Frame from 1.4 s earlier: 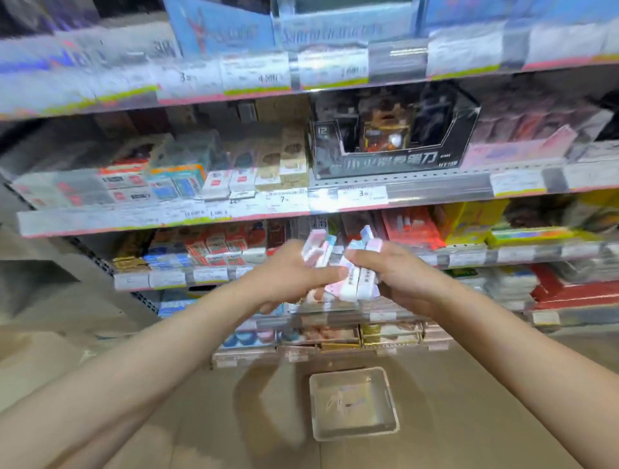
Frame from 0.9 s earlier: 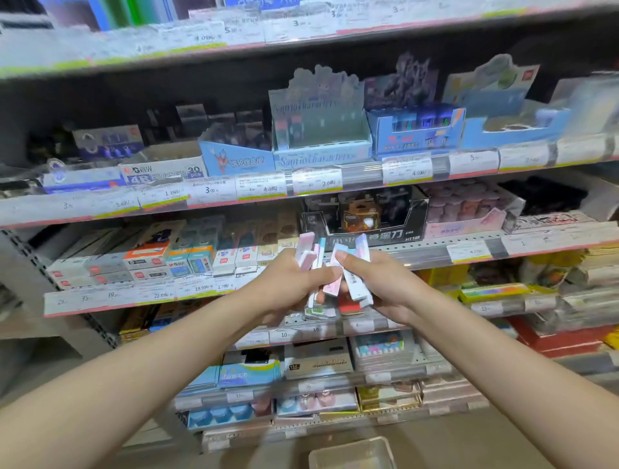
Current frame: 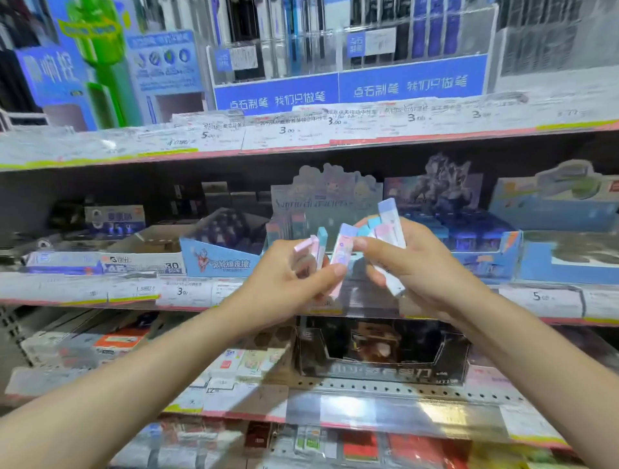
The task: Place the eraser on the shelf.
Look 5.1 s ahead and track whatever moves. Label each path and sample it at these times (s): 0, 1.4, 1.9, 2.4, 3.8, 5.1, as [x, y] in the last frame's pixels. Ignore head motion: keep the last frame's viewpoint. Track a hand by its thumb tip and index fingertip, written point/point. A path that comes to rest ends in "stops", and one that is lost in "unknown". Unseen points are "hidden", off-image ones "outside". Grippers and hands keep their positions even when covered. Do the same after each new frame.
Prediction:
pink eraser with blue tip: [340, 259] [293, 222] [295, 225] [296, 233] hidden [270, 226]
purple eraser with teal tip: [320, 250] hidden hidden hidden [255, 251] hidden
left hand: [346, 260]/[342, 270] [264, 257]/[288, 214] [264, 258]/[290, 217] [259, 255]/[253, 245] [276, 237]/[304, 246] [253, 251]/[238, 249]
right hand: [351, 237]/[348, 240] [291, 202]/[295, 194] [294, 206]/[299, 197] [301, 223]/[310, 223] [281, 195]/[262, 204] [286, 211]/[285, 199]

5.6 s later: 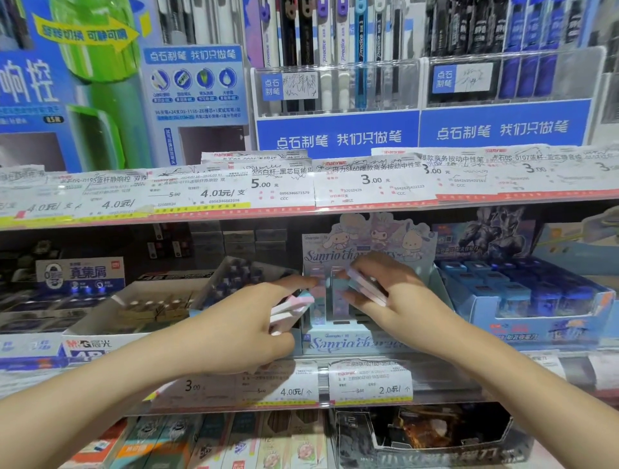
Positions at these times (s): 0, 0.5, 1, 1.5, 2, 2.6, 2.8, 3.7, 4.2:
purple eraser with teal tip: [364, 289] [382, 278] [354, 279] [349, 279] [344, 288] [341, 299] [341, 305] hidden hidden
pink eraser with blue tip: hidden [402, 280] [375, 275] [383, 249] [369, 267] [372, 281] [376, 282] [376, 276] [393, 251]
purple eraser with teal tip: hidden [311, 307] [329, 312] [319, 311] hidden hidden hidden [344, 316] [333, 297]
blue eraser with pink tip: hidden [300, 275] [303, 273] [307, 275] [305, 290] [302, 283] [300, 280] [325, 279] [306, 269]
pink eraser with blue tip: hidden [299, 296] [311, 294] [307, 294] hidden hidden hidden [329, 301] [314, 290]
pink eraser with blue tip: hidden hidden [288, 389] hidden hidden hidden hidden hidden [286, 374]
left hand: [295, 332]/[308, 319] [336, 304]/[326, 317] [354, 298]/[358, 314] [345, 307]/[342, 322] [309, 315]/[316, 290] [301, 310]/[304, 308] [300, 312]/[295, 319] [389, 322]/[374, 332] [378, 305]/[354, 322]
right hand: [339, 291]/[345, 284] [361, 252]/[355, 255] [342, 249]/[324, 258] [351, 257]/[341, 241] [347, 278]/[340, 260] [345, 282]/[346, 283] [346, 288]/[333, 289] [361, 261]/[346, 275] [357, 272]/[344, 259]

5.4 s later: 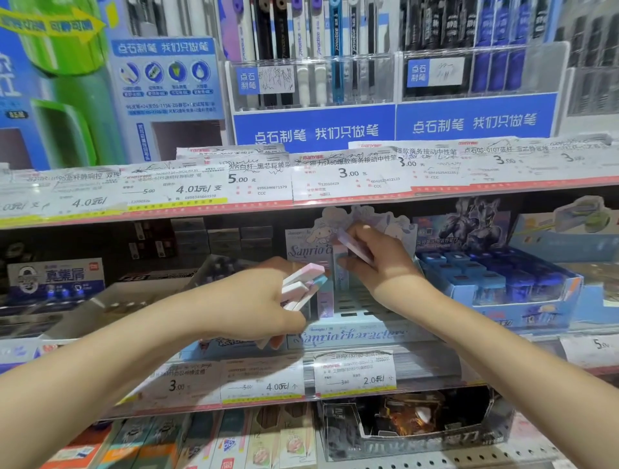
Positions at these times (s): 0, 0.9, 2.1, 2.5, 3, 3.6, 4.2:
pink eraser with blue tip: [355, 248] [362, 266] [372, 282] [346, 299] [357, 261] [344, 279] [353, 288]
purple eraser with teal tip: [308, 293] [306, 294] [302, 270] [308, 263] [314, 288] [305, 289] [310, 291]
blue eraser with pink tip: [303, 276] [301, 276] [285, 237] [285, 231] [306, 277] [295, 273] [289, 258]
pink eraser with blue tip: [294, 291] [291, 293] [288, 259] [290, 254] [297, 292] [289, 290] [293, 280]
left hand: [305, 318]/[289, 328] [302, 321]/[290, 333] [335, 273]/[319, 294] [336, 267]/[322, 286] [314, 314]/[314, 302] [302, 312]/[286, 338] [355, 307]/[346, 309]
right hand: [339, 252]/[342, 246] [362, 267]/[342, 254] [356, 268]/[348, 283] [339, 289]/[324, 265] [357, 254]/[361, 235] [363, 262]/[342, 258] [354, 267]/[332, 259]

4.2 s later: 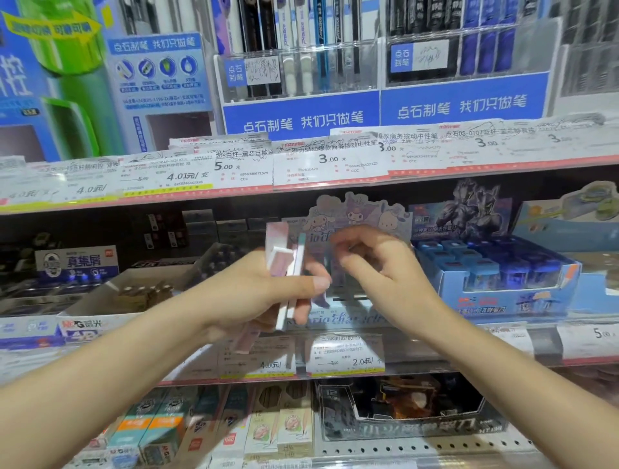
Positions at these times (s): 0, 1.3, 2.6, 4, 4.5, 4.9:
purple eraser with teal tip: [296, 274] [349, 251] [340, 263] [339, 270] [339, 274] hidden
blue eraser with pink tip: [286, 295] hidden hidden hidden hidden [306, 320]
blue eraser with pink tip: [277, 242] [283, 269] [296, 283] [295, 279] [299, 290] [289, 271]
pink eraser with blue tip: [280, 263] [290, 254] [302, 271] [302, 269] [306, 274] [295, 292]
left hand: [339, 289]/[331, 291] [295, 271]/[303, 268] [291, 290]/[326, 265] [290, 288]/[316, 274] [300, 294]/[321, 270] [342, 312]/[340, 338]
right hand: [342, 252]/[321, 244] [344, 247]/[344, 217] [338, 258]/[333, 237] [368, 258]/[332, 248] [367, 257]/[330, 229] [319, 286]/[307, 272]

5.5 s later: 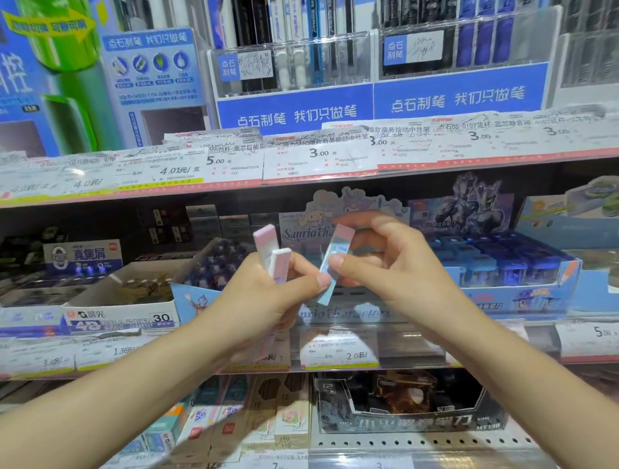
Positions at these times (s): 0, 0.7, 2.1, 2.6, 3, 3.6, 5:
blue eraser with pink tip: [266, 245] [286, 286] [311, 299] [338, 259] [330, 269] [342, 243] [337, 271]
pink eraser with blue tip: [280, 266] hidden hidden [290, 303] [270, 292] [282, 263] [286, 268]
left hand: [328, 278]/[319, 290] [279, 283]/[322, 250] [300, 297]/[327, 282] [327, 353]/[347, 334] [312, 276]/[340, 302] [298, 266]/[319, 252] [273, 273]/[332, 250]
right hand: [329, 255]/[330, 226] [336, 260]/[336, 238] [349, 285]/[321, 243] [356, 245]/[355, 244] [358, 253]/[343, 247] [344, 238]/[342, 207] [368, 265]/[326, 250]

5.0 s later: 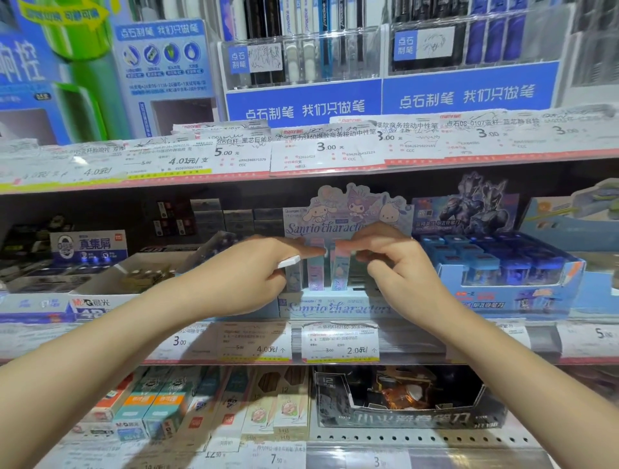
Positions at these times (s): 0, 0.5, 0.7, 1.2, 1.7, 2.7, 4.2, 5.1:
pink eraser with blue tip: [289, 262] [293, 258] [295, 271] [327, 255] [338, 278] [357, 243] [357, 253] hidden
pink eraser with blue tip: hidden hidden hidden [245, 348] hidden hidden hidden [316, 274]
left hand: [277, 267]/[336, 245] [297, 281]/[324, 291] [305, 302]/[325, 319] [325, 287]/[313, 277] [333, 272]/[329, 276] [292, 275]/[335, 239] [306, 269]/[329, 233] [342, 231]/[364, 263]
right hand: [371, 260]/[330, 245] [328, 257]/[315, 227] [299, 263]/[289, 253] [356, 237]/[357, 234] [341, 286]/[318, 259] [355, 235]/[360, 222] [349, 238]/[348, 220] [326, 253]/[339, 253]

